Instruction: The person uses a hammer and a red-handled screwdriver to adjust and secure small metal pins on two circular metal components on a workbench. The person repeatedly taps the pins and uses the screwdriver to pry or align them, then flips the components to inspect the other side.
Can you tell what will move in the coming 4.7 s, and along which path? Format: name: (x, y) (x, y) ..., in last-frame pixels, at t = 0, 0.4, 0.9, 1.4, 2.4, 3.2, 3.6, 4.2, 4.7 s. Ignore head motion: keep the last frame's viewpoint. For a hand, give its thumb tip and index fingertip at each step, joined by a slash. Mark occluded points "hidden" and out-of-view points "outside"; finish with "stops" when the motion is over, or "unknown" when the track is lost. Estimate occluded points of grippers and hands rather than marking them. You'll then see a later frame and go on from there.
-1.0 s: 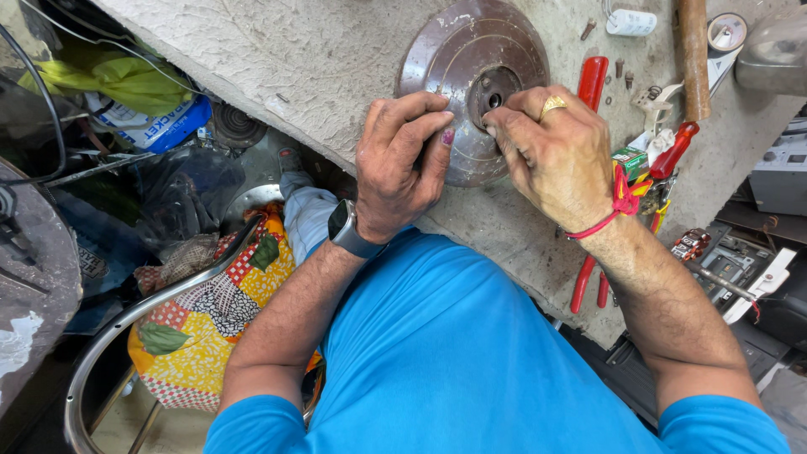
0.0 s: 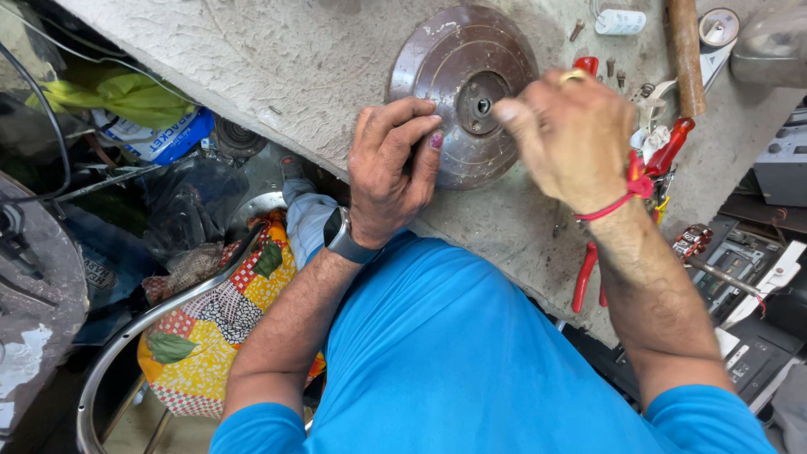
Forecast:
large red-handled screwdriver: (584, 71) (587, 136) (765, 164) (757, 87) outside (771, 117) outside hidden hidden
left hand: (438, 133)/(434, 119) (439, 135)/(437, 116) (446, 116)/(455, 82) (467, 92)/(510, 31) (509, 100)/(517, 90) (526, 88)/(521, 77) (534, 97)/(530, 78) (515, 117)/(522, 98) (516, 122)/(529, 105)
right hand: (506, 111)/(539, 121) (558, 143)/(568, 154) (605, 122)/(610, 126) (564, 71)/(583, 72) (562, 90)/(563, 68) (556, 88)/(560, 73) (621, 115)/(720, 14) outside/(730, 188) outside/(717, 102)

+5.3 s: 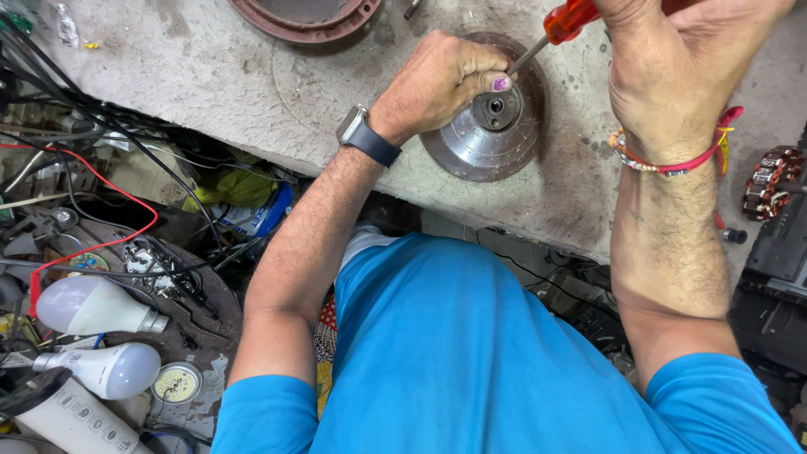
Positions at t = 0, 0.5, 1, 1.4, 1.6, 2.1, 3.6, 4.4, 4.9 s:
large red-handled screwdriver: (565, 21) (571, 29) (576, 26) (580, 42) (606, 70) (523, 89) (599, 22) (693, 27) hidden
left hand: (510, 84)/(507, 78) (510, 82)/(509, 78) (508, 84)/(508, 78) (504, 90)/(500, 79) (538, 99)/(560, 20) (656, 102)/(644, 52) (662, 37)/outside (696, 86)/outside (690, 87)/outside
right hand: outside (615, 12)/outside (584, 51)/(616, 27) (623, 59)/(645, 6) (576, 54)/(621, 6) (630, 28)/outside (646, 15)/outside (655, 22)/outside (646, 38)/outside

